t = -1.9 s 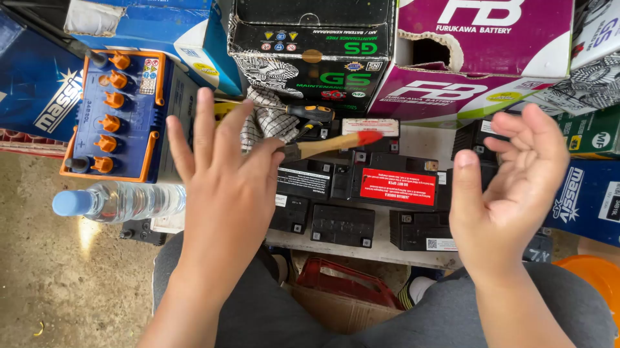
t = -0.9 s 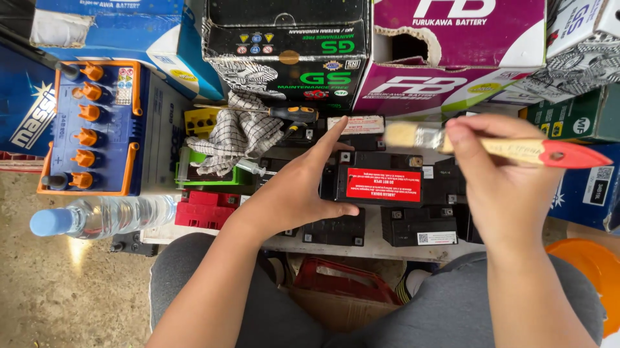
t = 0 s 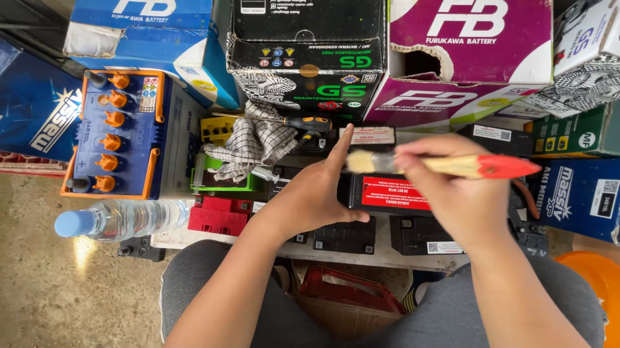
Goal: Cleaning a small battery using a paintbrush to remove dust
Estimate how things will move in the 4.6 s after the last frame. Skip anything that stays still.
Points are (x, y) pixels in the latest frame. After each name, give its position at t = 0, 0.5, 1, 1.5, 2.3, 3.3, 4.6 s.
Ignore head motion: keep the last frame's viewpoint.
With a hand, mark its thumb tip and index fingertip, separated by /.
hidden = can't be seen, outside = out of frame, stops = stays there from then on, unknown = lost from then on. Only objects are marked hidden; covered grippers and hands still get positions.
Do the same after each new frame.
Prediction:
wooden paintbrush with red-tipped handle: (438, 164) (422, 183) (414, 195) (461, 187) (472, 175) (479, 173) (556, 204)
left hand: (367, 224)/(350, 123) (367, 226)/(345, 122) (365, 225)/(345, 122) (376, 228)/(364, 137) (365, 192)/(375, 141) (368, 192)/(383, 151) (361, 195)/(386, 163)
right hand: (400, 158)/(402, 152) (382, 182)/(387, 172) (379, 192)/(384, 183) (419, 182)/(424, 173) (435, 169)/(440, 157) (444, 165)/(444, 157) (566, 188)/(531, 178)

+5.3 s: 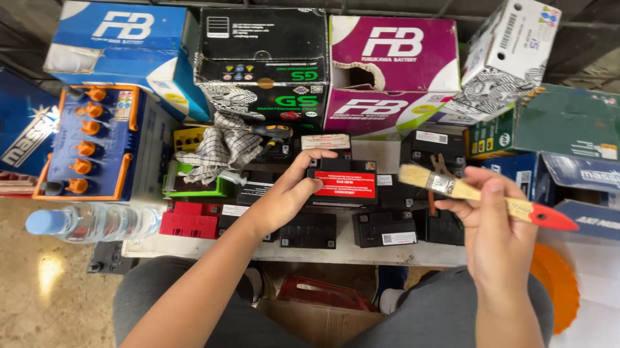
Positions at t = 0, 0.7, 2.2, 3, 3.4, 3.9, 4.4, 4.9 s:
wooden paintbrush with red-tipped handle: (480, 196) (434, 157) (461, 168) (396, 141) (373, 151) (363, 152) (356, 158) (377, 150)
left hand: (315, 185)/(334, 158) (324, 189)/(346, 163) (321, 187)/(341, 160) (321, 185)/(340, 149) (320, 187)/(337, 143) (320, 188)/(326, 133) (318, 190)/(322, 133) (313, 190)/(319, 132)
right hand: (491, 185)/(473, 181) (438, 139)/(435, 141) (449, 157)/(448, 157) (373, 140)/(374, 145) (349, 150)/(351, 148) (343, 151)/(345, 147) (339, 158)/(342, 149) (358, 152)/(359, 148)

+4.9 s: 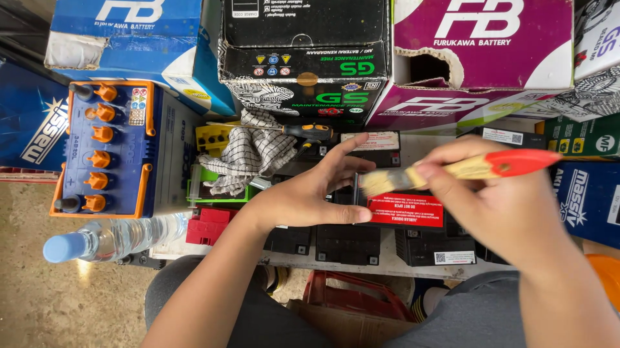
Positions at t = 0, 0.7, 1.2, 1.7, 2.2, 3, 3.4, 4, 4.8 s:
wooden paintbrush with red-tipped handle: (450, 172) (450, 208) (438, 245) (450, 223) (529, 207) (479, 229) (426, 255) (372, 289) (412, 214)
left hand: (362, 215)/(367, 138) (359, 191)/(371, 140) (358, 191)/(373, 144) (360, 193)/(376, 147) (360, 192)/(377, 149) (361, 191)/(377, 149) (359, 190)/(378, 148) (343, 156)/(377, 149) (345, 157)/(378, 151)
right hand: (425, 173)/(423, 166) (420, 213)/(419, 213) (420, 258)/(405, 250) (412, 227)/(400, 216) (496, 210)/(491, 214) (437, 232)/(429, 217) (399, 263)/(394, 264) (341, 292)/(356, 288) (383, 213)/(379, 206)

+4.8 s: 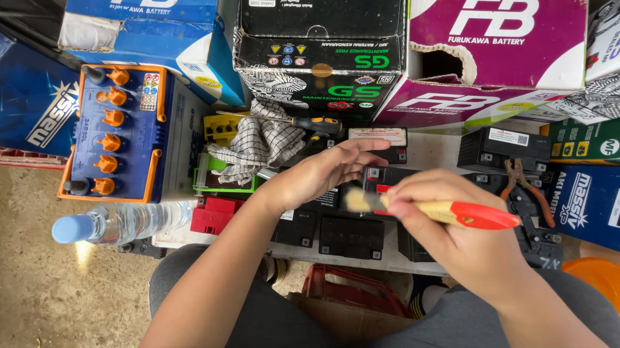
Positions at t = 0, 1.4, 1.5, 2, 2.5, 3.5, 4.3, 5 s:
wooden paintbrush with red-tipped handle: (426, 208) (564, 188) (528, 204) (558, 192) (556, 160) (533, 162) (492, 239) (458, 245)
left hand: (357, 151)/(389, 147) (394, 240)/(396, 151) (397, 242)/(408, 165) (384, 229)/(399, 161) (387, 227)/(401, 157) (387, 227)/(402, 158) (387, 228)/(401, 158) (381, 226)/(402, 156)
right hand: (398, 206)/(393, 199) (553, 175)/(541, 173) (503, 201)/(483, 202) (531, 189)/(512, 194) (529, 155)/(514, 156) (508, 164)/(493, 159) (467, 241)/(450, 242) (438, 252)/(430, 246)

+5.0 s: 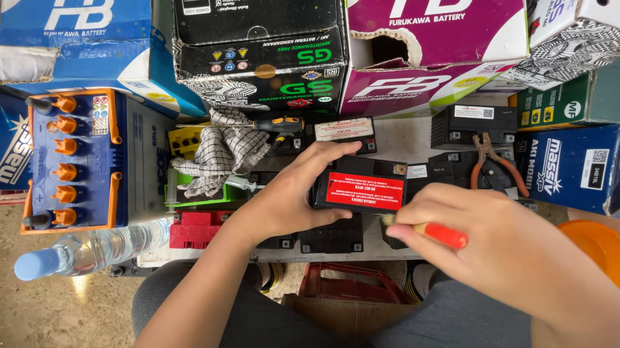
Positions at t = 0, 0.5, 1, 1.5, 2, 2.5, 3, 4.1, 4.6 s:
wooden paintbrush with red-tipped handle: (420, 228) (428, 229) (485, 147) (418, 157) (416, 179) (408, 184) (435, 169) (463, 172) (459, 182)
small black battery with red label: (362, 187) (362, 186) (361, 187) (362, 186) (362, 189) (357, 182) (355, 177) stops
left hand: (350, 217)/(358, 146) (349, 217)/(358, 148) (351, 221)/(347, 143) (345, 222)/(341, 131) (336, 208)/(337, 133) (331, 189)/(335, 127) (341, 187)/(340, 128) (342, 187)/(343, 131) (342, 185)/(345, 129)
right hand: (400, 238)/(395, 233) (404, 240)/(400, 235) (456, 134)/(454, 114) (399, 165)/(384, 149) (399, 188)/(387, 170) (389, 201)/(384, 179) (415, 180)/(401, 149) (445, 177)/(426, 173) (445, 185)/(419, 183)

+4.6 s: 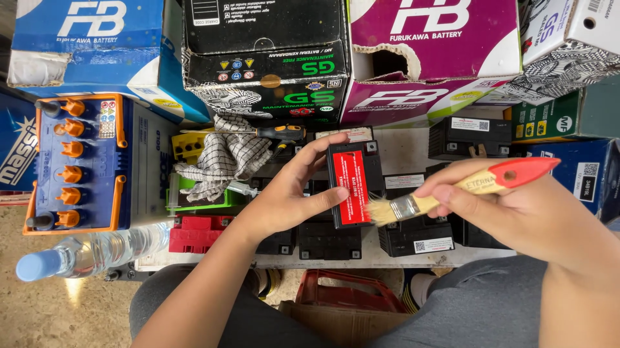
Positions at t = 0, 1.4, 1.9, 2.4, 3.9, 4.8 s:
wooden paintbrush with red-tipped handle: (457, 191) (434, 241) (447, 167) (444, 160) (456, 175) (447, 189)
right hand: (445, 194)/(419, 192) (415, 249)/(403, 252) (428, 174)/(422, 153) (425, 163)/(417, 145) (429, 176)/(419, 170) (424, 192)/(414, 189)

